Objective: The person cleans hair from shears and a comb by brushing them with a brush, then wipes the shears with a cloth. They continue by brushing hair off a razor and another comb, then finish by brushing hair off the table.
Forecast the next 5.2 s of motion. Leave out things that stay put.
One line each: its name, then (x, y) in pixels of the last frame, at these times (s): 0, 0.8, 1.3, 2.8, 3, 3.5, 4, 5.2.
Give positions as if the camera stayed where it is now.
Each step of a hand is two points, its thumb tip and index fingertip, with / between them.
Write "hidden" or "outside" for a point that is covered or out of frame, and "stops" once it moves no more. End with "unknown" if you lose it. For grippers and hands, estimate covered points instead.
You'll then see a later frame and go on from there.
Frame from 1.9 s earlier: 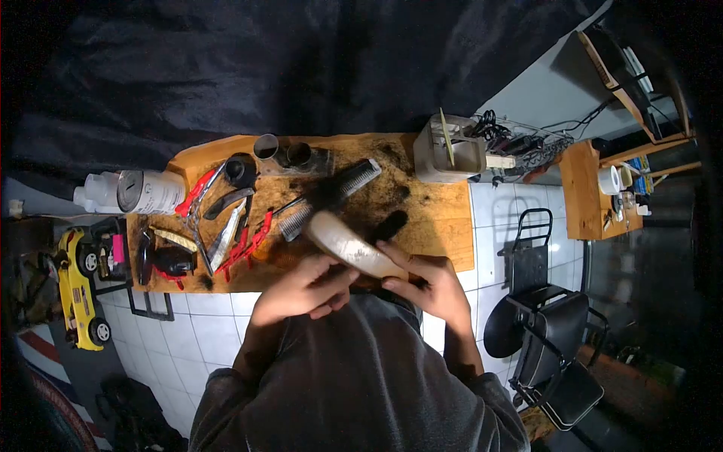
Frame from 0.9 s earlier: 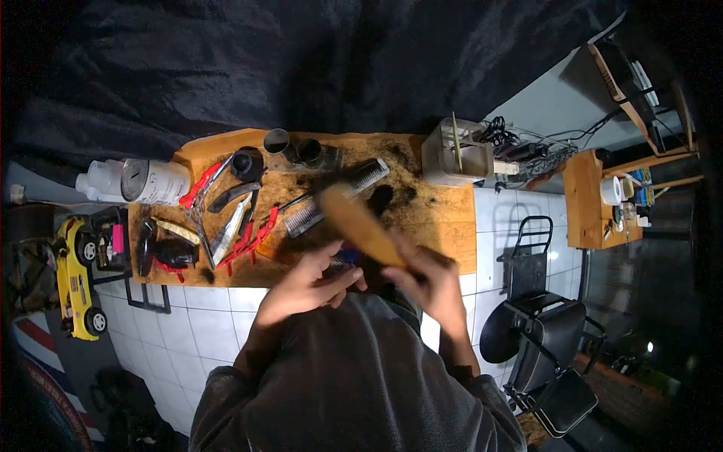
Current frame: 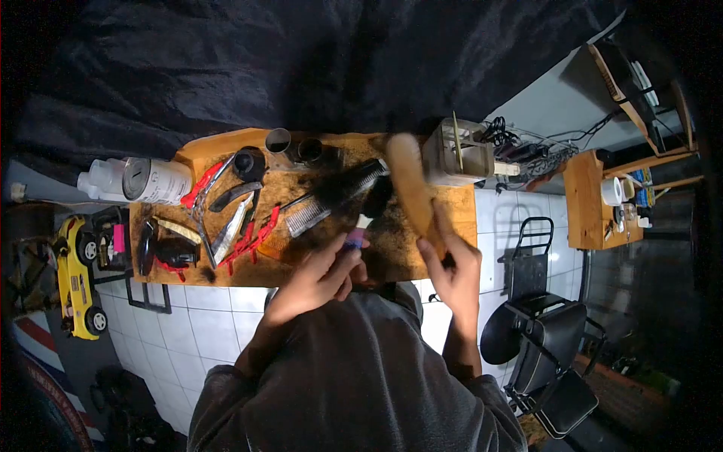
large wooden brush: (417, 199) (389, 216) (370, 240) (388, 218) (386, 214) (356, 227) (354, 227) (385, 213)
small striped fade brush: (361, 228) (363, 245) (364, 261) (360, 228) (362, 234) (361, 242) (358, 241) (357, 226)
left hand: (358, 259)/(365, 244) (346, 264)/(361, 238) (349, 273)/(365, 251) (343, 254)/(356, 233) (344, 255)/(358, 233) (349, 257)/(361, 240) (349, 255)/(361, 240) (342, 250)/(353, 229)
right hand: (421, 247)/(432, 209) (410, 250)/(414, 223) (396, 271)/(394, 243) (407, 265)/(414, 233) (407, 254)/(414, 225) (388, 265)/(395, 232) (388, 259)/(394, 229) (400, 255)/(410, 222)

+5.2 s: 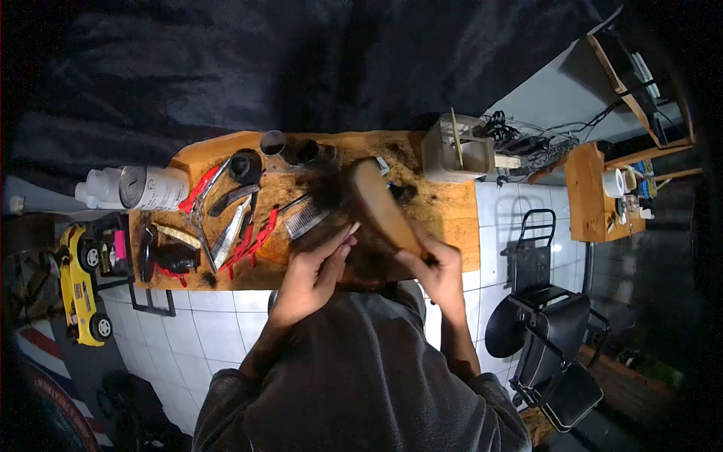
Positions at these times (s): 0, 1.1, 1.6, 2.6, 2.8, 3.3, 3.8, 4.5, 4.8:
large wooden brush: (384, 212) (357, 238) (379, 231) (415, 195) (443, 190) (386, 218) (425, 212) (436, 200) (429, 215)
small striped fade brush: (356, 227) (354, 235) (358, 240) (358, 245) (363, 238) (366, 238) (359, 235) (365, 264) (355, 269)
left hand: (342, 252)/(352, 230) (341, 250)/(352, 243) (348, 247)/(363, 245) (334, 262)/(352, 242) (346, 260)/(359, 234) (354, 257)/(361, 238) (345, 256)/(356, 229) (344, 278)/(361, 256) (326, 272)/(343, 249)
right hand: (401, 255)/(410, 221) (379, 275)/(388, 238) (398, 268)/(411, 233) (424, 233)/(435, 205) (442, 227)/(454, 202) (407, 253)/(414, 227) (433, 262)/(431, 227) (421, 265)/(432, 219) (404, 273)/(415, 229)

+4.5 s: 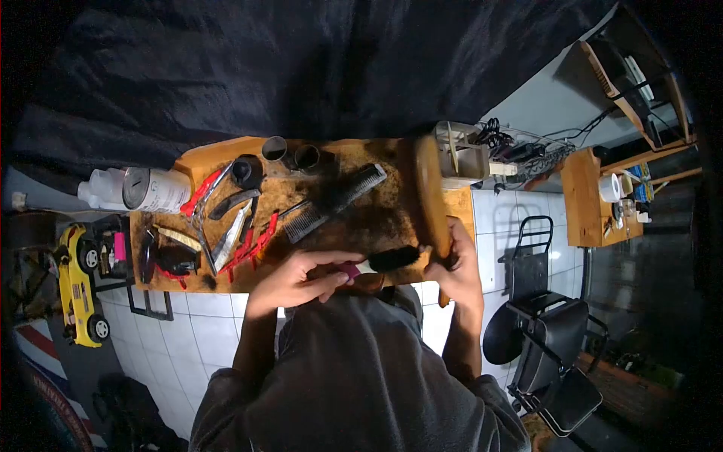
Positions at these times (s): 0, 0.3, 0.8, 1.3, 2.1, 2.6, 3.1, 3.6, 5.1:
large wooden brush: (432, 206) (426, 220) (406, 218) (432, 196) (399, 219) (390, 221) (372, 224) (366, 230) (368, 265)
small striped fade brush: (363, 267) (353, 271) (329, 227) (348, 254) (363, 261) (357, 257) (341, 249) (347, 247) (365, 239)
left hand: (342, 280)/(359, 260) (325, 274)/(342, 251) (352, 245)/(358, 224) (344, 266)/(351, 271) (356, 261)/(359, 274) (351, 263)/(357, 272) (332, 249)/(341, 261) (344, 255)/(344, 257) (352, 273)/(355, 247)
right hand: (417, 268)/(428, 224) (401, 276)/(411, 234) (385, 265)/(402, 231) (434, 229)/(437, 217) (406, 253)/(417, 234) (397, 260)/(404, 246) (385, 258)/(391, 246) (381, 261)/(389, 245) (390, 287)/(393, 266)

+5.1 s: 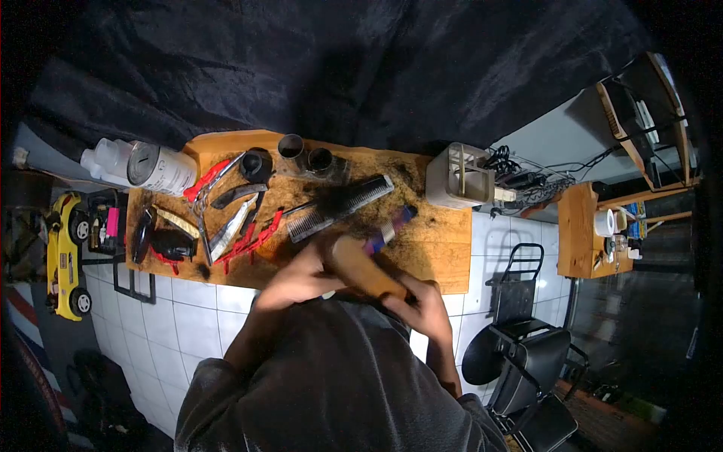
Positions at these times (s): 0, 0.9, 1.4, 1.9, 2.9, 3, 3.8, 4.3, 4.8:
large wooden brush: (368, 272) (463, 219) (423, 238) (393, 239) (395, 224) (379, 227) (417, 209) (414, 214) (409, 208)
small striped fade brush: (368, 247) (361, 245) (308, 224) (307, 225) (310, 222) (306, 224) (339, 265) stops
left hand: (352, 279)/(357, 254) (320, 222)/(357, 219) (311, 228)/(313, 210) (323, 224)/(330, 212) (321, 224)/(331, 216) (324, 229)/(332, 220) (364, 270)/(371, 252) (366, 270)/(375, 255) (371, 264)/(375, 245)
right hand: (388, 297)/(392, 277) (414, 245)/(426, 237) (402, 282)/(417, 253) (393, 293)/(410, 253) (402, 277)/(416, 238) (394, 279)/(408, 240) (409, 262)/(425, 224) (407, 267)/(430, 226) (401, 265)/(423, 223)

